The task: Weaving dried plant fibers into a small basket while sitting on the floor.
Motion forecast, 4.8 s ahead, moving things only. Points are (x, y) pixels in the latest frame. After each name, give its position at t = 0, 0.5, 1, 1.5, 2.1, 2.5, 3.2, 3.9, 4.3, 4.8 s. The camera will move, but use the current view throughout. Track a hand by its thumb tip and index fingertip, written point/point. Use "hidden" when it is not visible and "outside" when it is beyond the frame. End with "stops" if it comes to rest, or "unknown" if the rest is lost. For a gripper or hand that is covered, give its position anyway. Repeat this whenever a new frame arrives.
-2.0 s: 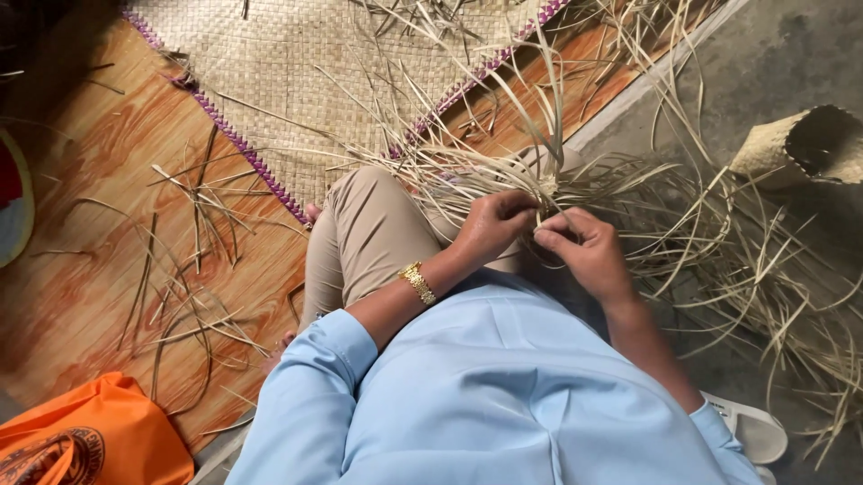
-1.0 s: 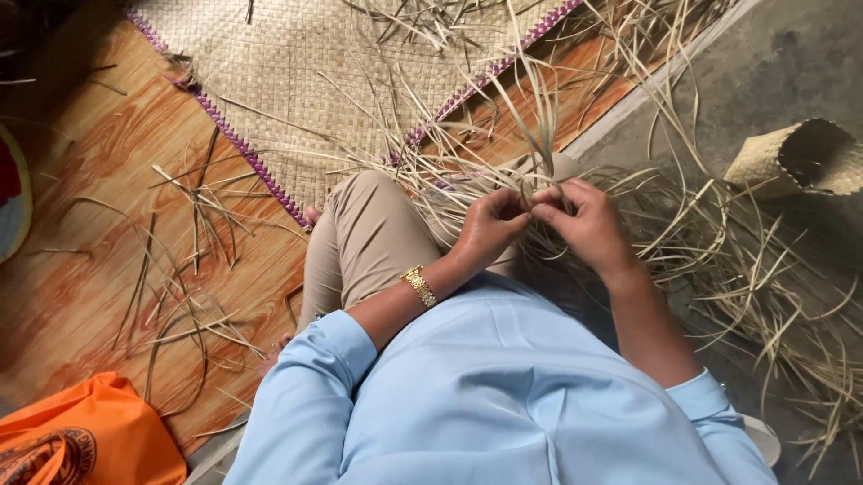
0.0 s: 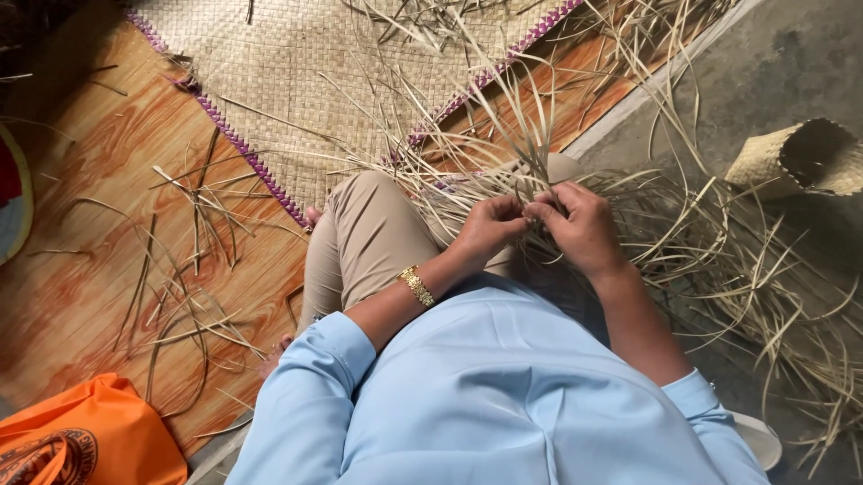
right hand: (527, 208)/(539, 208) (531, 206)/(543, 199) (533, 219)/(547, 217) (526, 254)/(537, 247) (532, 239)/(537, 234) (535, 226)/(545, 258) (534, 233)/(537, 231) (529, 201)/(531, 202) (534, 215)/(545, 211) (528, 254)/(542, 254)

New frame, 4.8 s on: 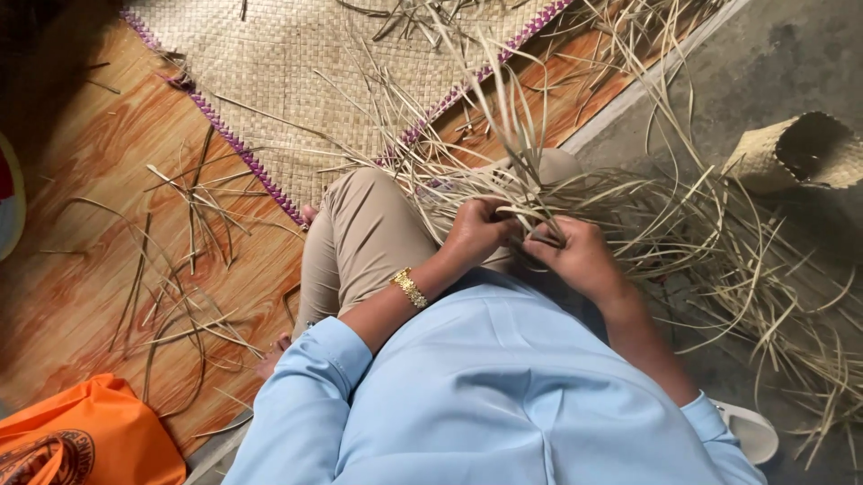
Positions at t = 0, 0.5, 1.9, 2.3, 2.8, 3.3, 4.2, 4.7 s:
right hand: (526, 251)/(539, 251) (547, 234)/(561, 238) (530, 204)/(533, 205) (525, 218)/(555, 219) (527, 254)/(536, 249) (544, 218)/(553, 216) (527, 237)/(534, 244) (537, 211)/(539, 201)

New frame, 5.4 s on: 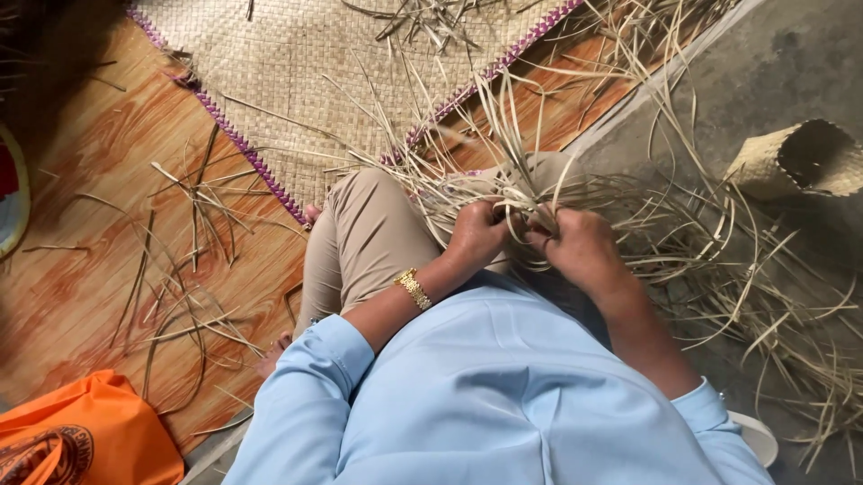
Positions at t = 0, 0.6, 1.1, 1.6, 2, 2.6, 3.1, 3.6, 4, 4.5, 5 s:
partly woven basket with long loose fibers: (529, 216) (536, 215) (517, 219) (515, 221) (526, 218) (526, 222) (519, 222) (522, 218) (510, 220) (526, 219) (530, 226)
left hand: (524, 221)/(512, 225) (514, 211)/(515, 209) (471, 127)/(471, 117) (439, 186)/(438, 181) (517, 205)/(507, 207) (516, 214)/(506, 216) (520, 218)/(516, 201) (513, 214)/(517, 168) (493, 219)/(473, 180) (513, 201)/(519, 203) (350, 73)/(357, 81)
right hand: (526, 239)/(537, 230) (542, 308)/(530, 286) (532, 260)/(542, 268) (525, 253)/(538, 258) (547, 259)/(553, 262) (540, 215)/(539, 209) (522, 212)/(517, 201) (466, 300)/(464, 300) (519, 217)/(514, 208) (533, 210)/(530, 206) (542, 221)/(539, 214)

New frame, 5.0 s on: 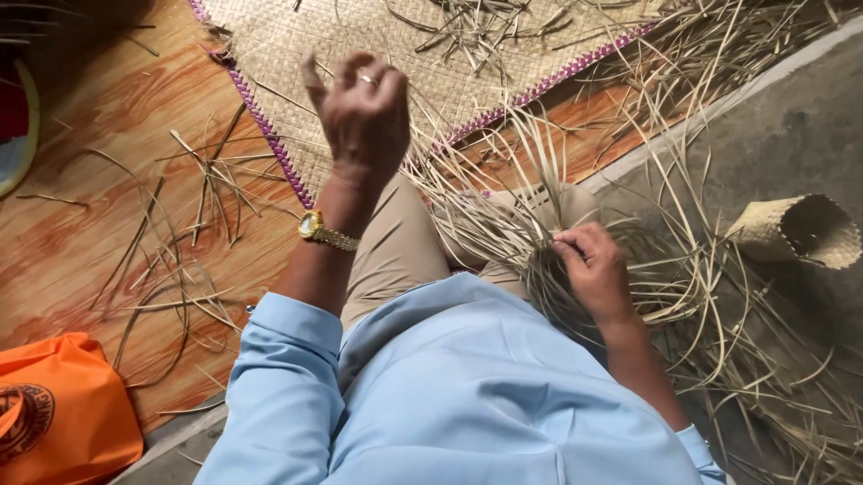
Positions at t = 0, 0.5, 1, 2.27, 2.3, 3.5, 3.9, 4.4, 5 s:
left hand: (407, 76)/(411, 85) (541, 242)/(544, 241) (355, 87)/(359, 100) (521, 232)/(501, 232) (521, 235)/(499, 235) (523, 258)/(527, 255) (524, 261)/(530, 255) (529, 252)/(523, 247) (536, 253)/(528, 255)
right hand: (556, 248)/(555, 240) (553, 245)/(553, 238) (558, 248)/(558, 242) (541, 230)/(546, 229) (541, 229)/(544, 228) (538, 228)/(540, 193) (537, 233)/(540, 186) (551, 210)/(574, 163) (557, 246)/(562, 236)

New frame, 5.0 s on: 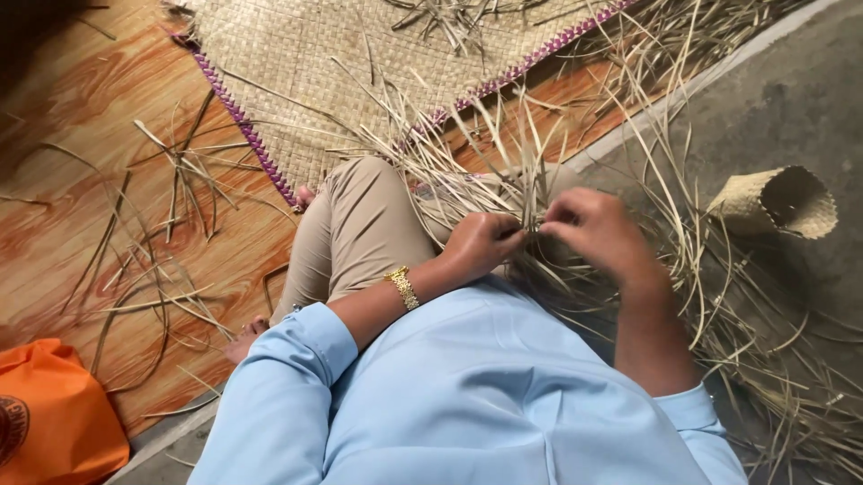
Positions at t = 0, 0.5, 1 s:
right hand: (547, 229)/(552, 219) (547, 224)/(552, 223) (544, 235)/(558, 241)

